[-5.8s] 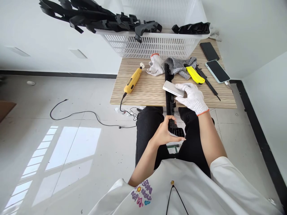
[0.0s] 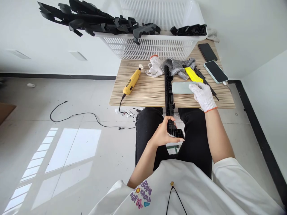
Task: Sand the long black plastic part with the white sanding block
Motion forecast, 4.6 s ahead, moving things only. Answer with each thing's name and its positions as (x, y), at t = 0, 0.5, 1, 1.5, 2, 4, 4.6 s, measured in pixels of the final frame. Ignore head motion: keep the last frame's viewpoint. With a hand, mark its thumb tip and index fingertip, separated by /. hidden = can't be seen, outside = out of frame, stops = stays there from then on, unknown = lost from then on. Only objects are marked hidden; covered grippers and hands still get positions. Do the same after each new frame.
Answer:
white sanding block: (183, 88) (185, 85) (180, 92) (172, 97) (167, 98) (195, 92) (173, 95)
left hand: (184, 141)/(174, 121) (184, 141)/(174, 121) (184, 140)/(174, 121) (184, 141)/(174, 122) (184, 141)/(174, 122) (177, 151)/(170, 140) (173, 119)/(174, 117)
right hand: (189, 84)/(195, 91) (190, 89)/(190, 84) (186, 93)/(188, 89) (177, 97)/(178, 92) (173, 98)/(173, 93) (203, 88)/(207, 91) (176, 86)/(182, 94)

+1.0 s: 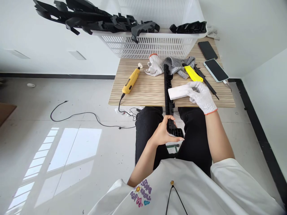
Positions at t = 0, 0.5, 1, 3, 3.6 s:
white sanding block: (179, 91) (171, 96) (167, 97) (195, 91) (172, 94)
left hand: (183, 140)/(174, 120) (184, 141)/(174, 121) (183, 140)/(174, 121) (177, 150)/(170, 139) (173, 119)/(174, 116)
right hand: (186, 92)/(188, 88) (177, 97)/(178, 91) (173, 97)/(173, 92) (203, 86)/(207, 90) (176, 85)/(182, 93)

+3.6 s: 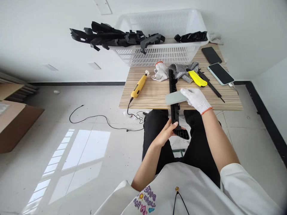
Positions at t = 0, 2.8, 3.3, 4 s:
white sanding block: (177, 97) hidden (191, 86) (186, 93)
left hand: (177, 121)/(178, 119) (172, 123)/(176, 125) (174, 123)/(177, 120) (172, 131)/(174, 123)

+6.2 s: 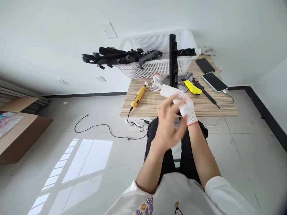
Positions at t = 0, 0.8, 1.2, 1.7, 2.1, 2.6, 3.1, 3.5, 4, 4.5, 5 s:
long black plastic part: (173, 73) (173, 76) (170, 75) (168, 74) (167, 75) (167, 76) (169, 77) (166, 79) (168, 80) (167, 79) (170, 82)
white sanding block: (171, 93) (172, 93) (178, 95) (168, 98) (169, 98) (170, 101) (173, 101) (168, 104) (181, 103) (188, 102) (191, 97)
left hand: (184, 120)/(179, 104) (181, 113)/(165, 102) (176, 112)/(173, 105) (176, 112)/(170, 104) (177, 114)/(169, 108) (179, 117)/(171, 113) (179, 116)/(177, 112) (182, 118)/(179, 114) (177, 116)/(176, 111) (176, 116)/(174, 109) (180, 118)/(178, 110)
right hand: (173, 101)/(175, 98) (177, 98)/(179, 96) (178, 98)/(182, 98) (173, 101)/(176, 103) (175, 99)/(177, 102) (176, 99)/(178, 103) (177, 98)/(183, 100) (174, 104)/(180, 102) (186, 105)/(188, 99) (193, 106)/(197, 101) (200, 99)/(200, 98)

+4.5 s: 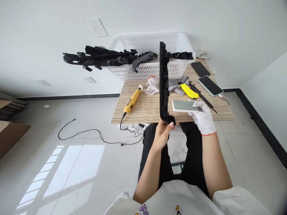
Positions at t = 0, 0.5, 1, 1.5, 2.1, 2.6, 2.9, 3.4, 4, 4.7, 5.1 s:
long black plastic part: (164, 84) (167, 86) (164, 86) (169, 86) (170, 84) (170, 84) (171, 83) (171, 83) (167, 82) (164, 83) (169, 82)
white sanding block: (185, 106) (188, 101) (175, 110) (170, 111) (172, 109) (172, 109) (172, 108) (173, 109) (171, 107) (183, 113) (175, 121)
left hand: (173, 122)/(171, 115) (178, 125)/(175, 116) (177, 125)/(175, 119) (180, 127)/(178, 120) (177, 125)/(176, 118) (175, 124)/(175, 117) (176, 124)/(175, 117) (176, 124)/(176, 117) (174, 123)/(174, 117) (162, 119)/(167, 121) (165, 120)/(169, 120)
right hand: (190, 111)/(194, 106) (197, 104)/(197, 103) (182, 112)/(183, 109) (177, 112)/(176, 106) (178, 109)/(179, 103) (179, 108)/(180, 103) (180, 108)/(180, 103) (179, 108)/(181, 103) (177, 109)/(177, 108) (194, 106)/(189, 107) (180, 114)/(178, 110)

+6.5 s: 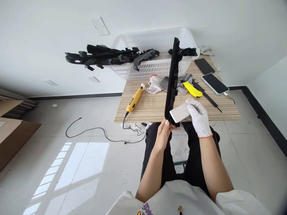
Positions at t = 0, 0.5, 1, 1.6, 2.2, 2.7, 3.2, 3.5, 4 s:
long black plastic part: (172, 82) (174, 82) (174, 80) (174, 80) (170, 80) (168, 80) stops
white sanding block: (181, 112) (176, 119) (178, 116) (185, 110) (185, 110) (185, 111) (184, 111) (179, 116) (179, 117)
left hand: (168, 119)/(175, 121) (171, 120)/(175, 120) (170, 120)/(175, 118) (170, 120)/(169, 111) (167, 120)/(166, 110) (168, 120)/(173, 119) (167, 120)/(171, 118) stops
right hand: (188, 105)/(186, 101) (181, 110)/(179, 107) (181, 110)/(181, 101) (189, 106)/(191, 96) (187, 106)/(190, 97) (186, 107)/(190, 98) (186, 108)/(189, 97) (181, 112)/(183, 101) (181, 113)/(183, 101)

